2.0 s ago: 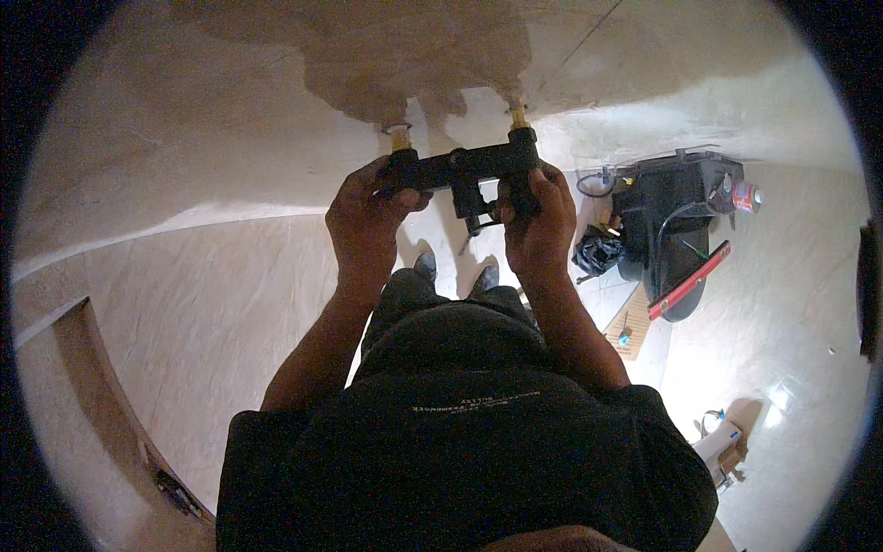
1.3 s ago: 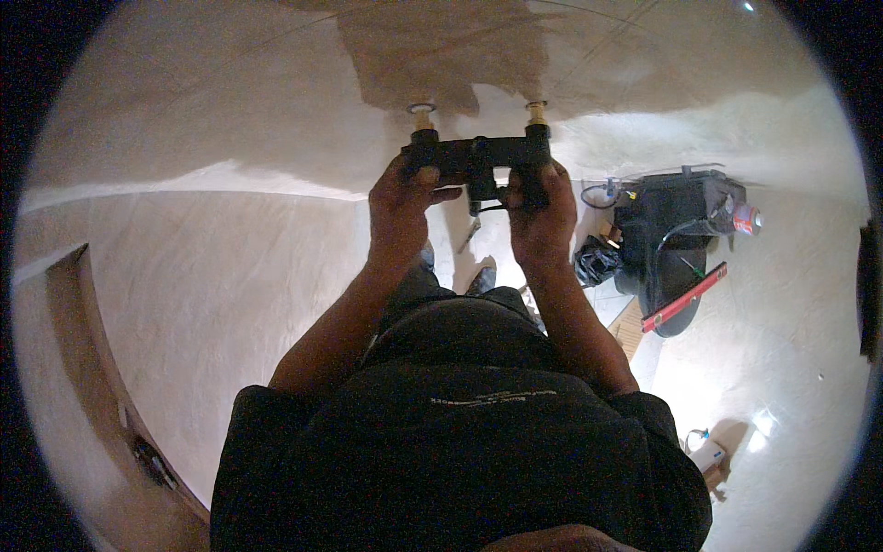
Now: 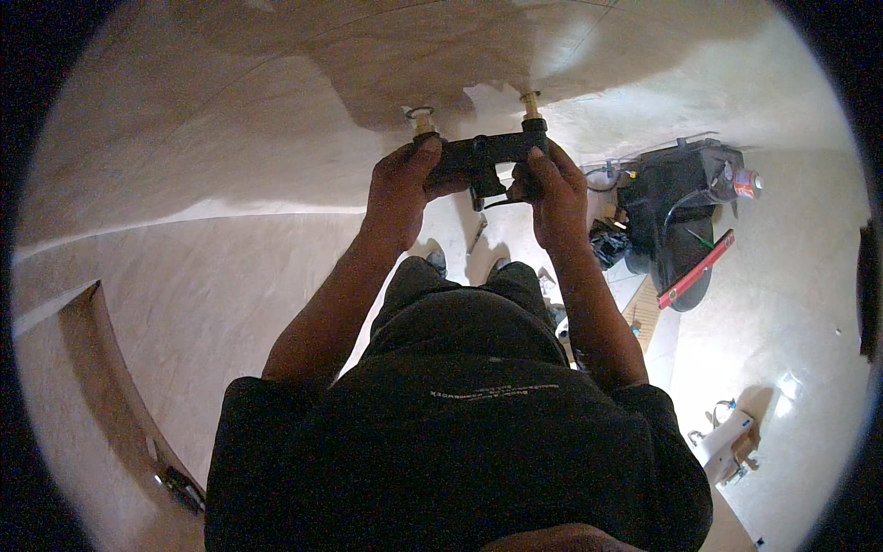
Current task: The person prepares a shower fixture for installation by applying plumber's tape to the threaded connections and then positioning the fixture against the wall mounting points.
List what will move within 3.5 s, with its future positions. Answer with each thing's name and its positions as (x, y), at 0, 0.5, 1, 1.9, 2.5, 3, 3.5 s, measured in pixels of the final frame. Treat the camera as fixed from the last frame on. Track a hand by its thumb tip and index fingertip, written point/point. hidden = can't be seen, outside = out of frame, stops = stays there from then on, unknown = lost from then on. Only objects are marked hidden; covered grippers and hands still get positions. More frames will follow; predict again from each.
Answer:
left hand: (431, 140)/(449, 150) (391, 143)/(427, 133) (424, 131)/(449, 141) (422, 135)/(442, 137) (442, 140)/(437, 136) (437, 139)/(439, 138) (413, 125)/(441, 132)
right hand: (534, 153)/(526, 141) (528, 153)/(523, 145) (534, 156)/(528, 142) (536, 153)/(521, 142) (505, 203)/(549, 134) (517, 150)/(516, 133) (534, 131)/(516, 131)

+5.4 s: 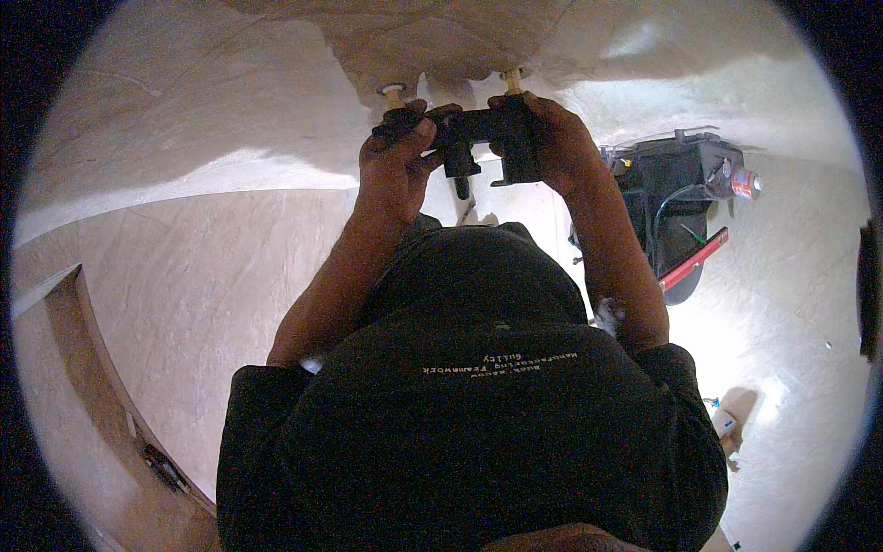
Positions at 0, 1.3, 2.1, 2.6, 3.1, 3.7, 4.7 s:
left hand: (430, 124)/(424, 107) (427, 120)/(428, 101) (384, 102)/(417, 97) (393, 105)/(408, 103) (389, 104)/(406, 108) (390, 105)/(409, 108) (399, 108)/(413, 115)
right hand: (511, 111)/(495, 107) (514, 85)/(497, 91) (502, 103)/(497, 110) stops

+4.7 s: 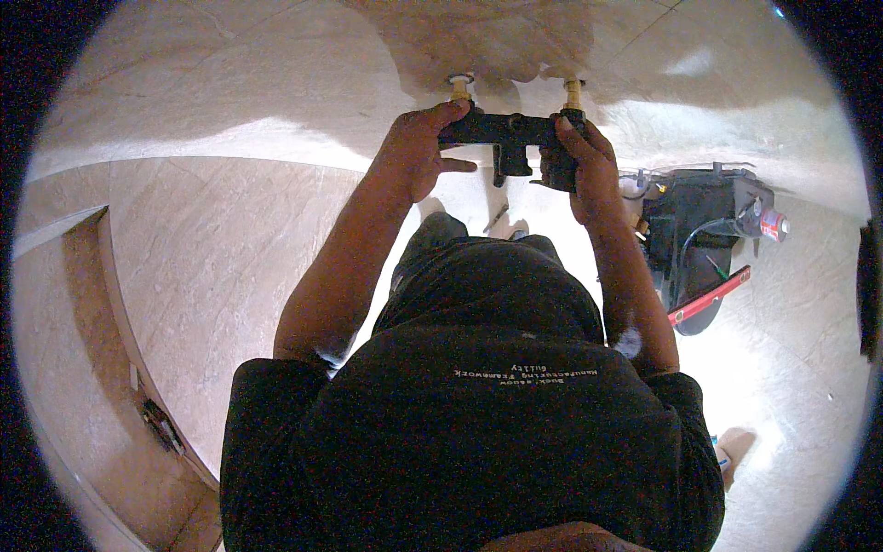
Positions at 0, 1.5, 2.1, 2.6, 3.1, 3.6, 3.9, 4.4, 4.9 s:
left hand: (463, 104)/(474, 112) (471, 117)/(462, 108) (452, 94)/(470, 106) (457, 118)/(456, 105) (450, 106)/(471, 108) (475, 116)/(473, 110) (455, 112)/(464, 113) (464, 112)/(476, 113) (461, 105)/(474, 117)

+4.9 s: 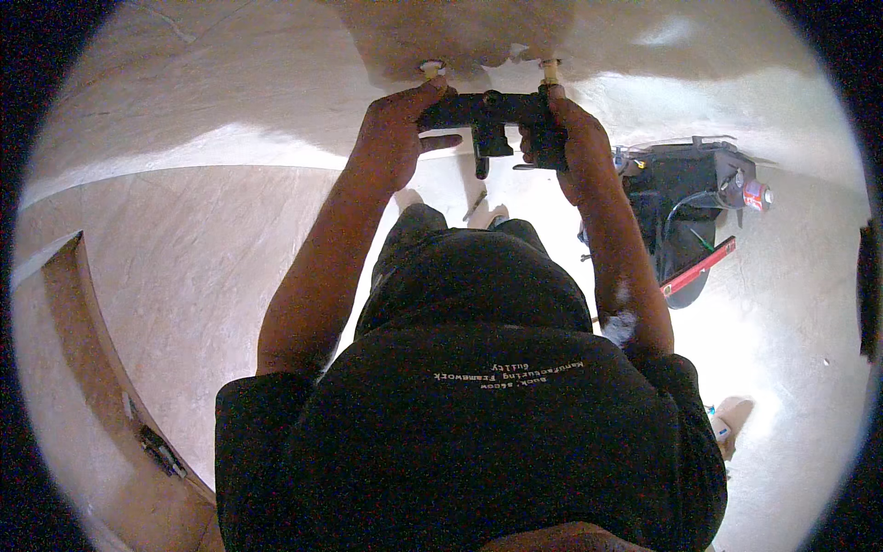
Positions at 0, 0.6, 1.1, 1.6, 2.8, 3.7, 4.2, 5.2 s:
black shower mixer faucet: (490, 112) (465, 105) (465, 105) (476, 96) (473, 100) outside (493, 3) (389, 79)
left hand: (439, 84)/(452, 97) (393, 192)/(399, 188) (437, 277)/(427, 278) (444, 129)/(445, 105) (450, 114)/(447, 104) (441, 84)/(442, 68) (449, 101)/(420, 99) (438, 123)/(438, 123)
right hand: (554, 92)/(532, 107) (578, 146)/(564, 140) (515, 256)/(514, 259) (546, 162)/(542, 119) (568, 171)/(551, 98) (550, 56)/(560, 54) (550, 44)/(565, 44) (511, 92)/(522, 97)

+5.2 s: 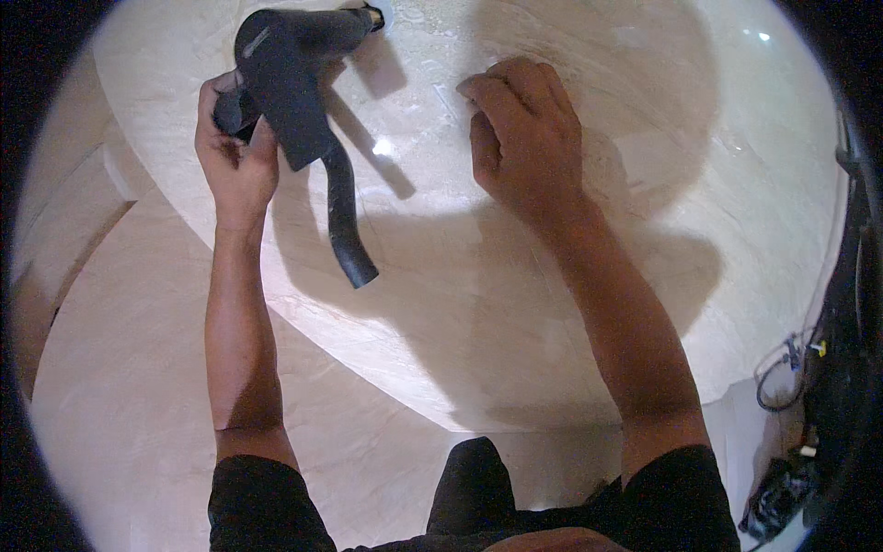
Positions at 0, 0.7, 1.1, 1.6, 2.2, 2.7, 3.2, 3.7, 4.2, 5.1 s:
black shower mixer faucet: (280, 90) (273, 51) (289, 46) (291, 70) (233, 122) (304, 127) (274, 112) (294, 129) (274, 116) (284, 127)
left hand: (282, 96)/(261, 78) (287, 76)/(256, 60) (305, 65)/(273, 43) (224, 93)/(209, 55) (218, 146)/(211, 117) (154, 185)/(167, 169) (263, 54)/(301, 115) (274, 76)/(337, 119) (240, 31)/(279, 58) (272, 76)/(336, 120)
right hand: (483, 120)/(473, 95) (519, 99)/(519, 83) (539, 100)/(532, 79) (512, 70)/(492, 56) (151, 120)/(273, 137) (266, 30)/(394, 47) (240, 3)/(376, 28) (368, 21)/(426, 76) (394, 32)/(427, 98) (374, 14)/(397, 71)

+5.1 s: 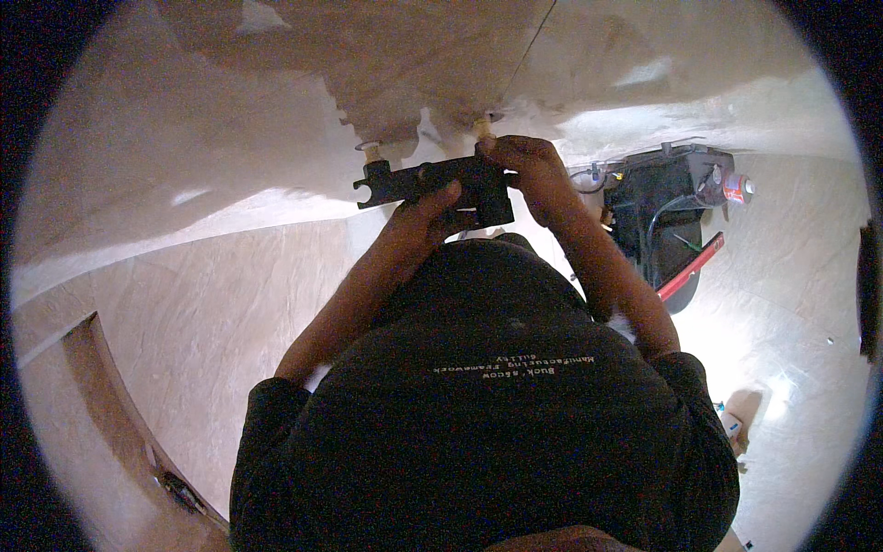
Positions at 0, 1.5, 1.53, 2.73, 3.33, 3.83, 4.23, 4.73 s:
left hand: (456, 185)/(469, 190) (356, 192)/(392, 198) (348, 185)/(386, 191) (374, 160)/(390, 161) (373, 161)/(393, 162) (365, 160)/(394, 162) stops
right hand: (490, 142)/(482, 159) (480, 137)/(466, 145) (483, 136)/(467, 145) (506, 136)/(469, 157) (507, 136)/(467, 157) stops

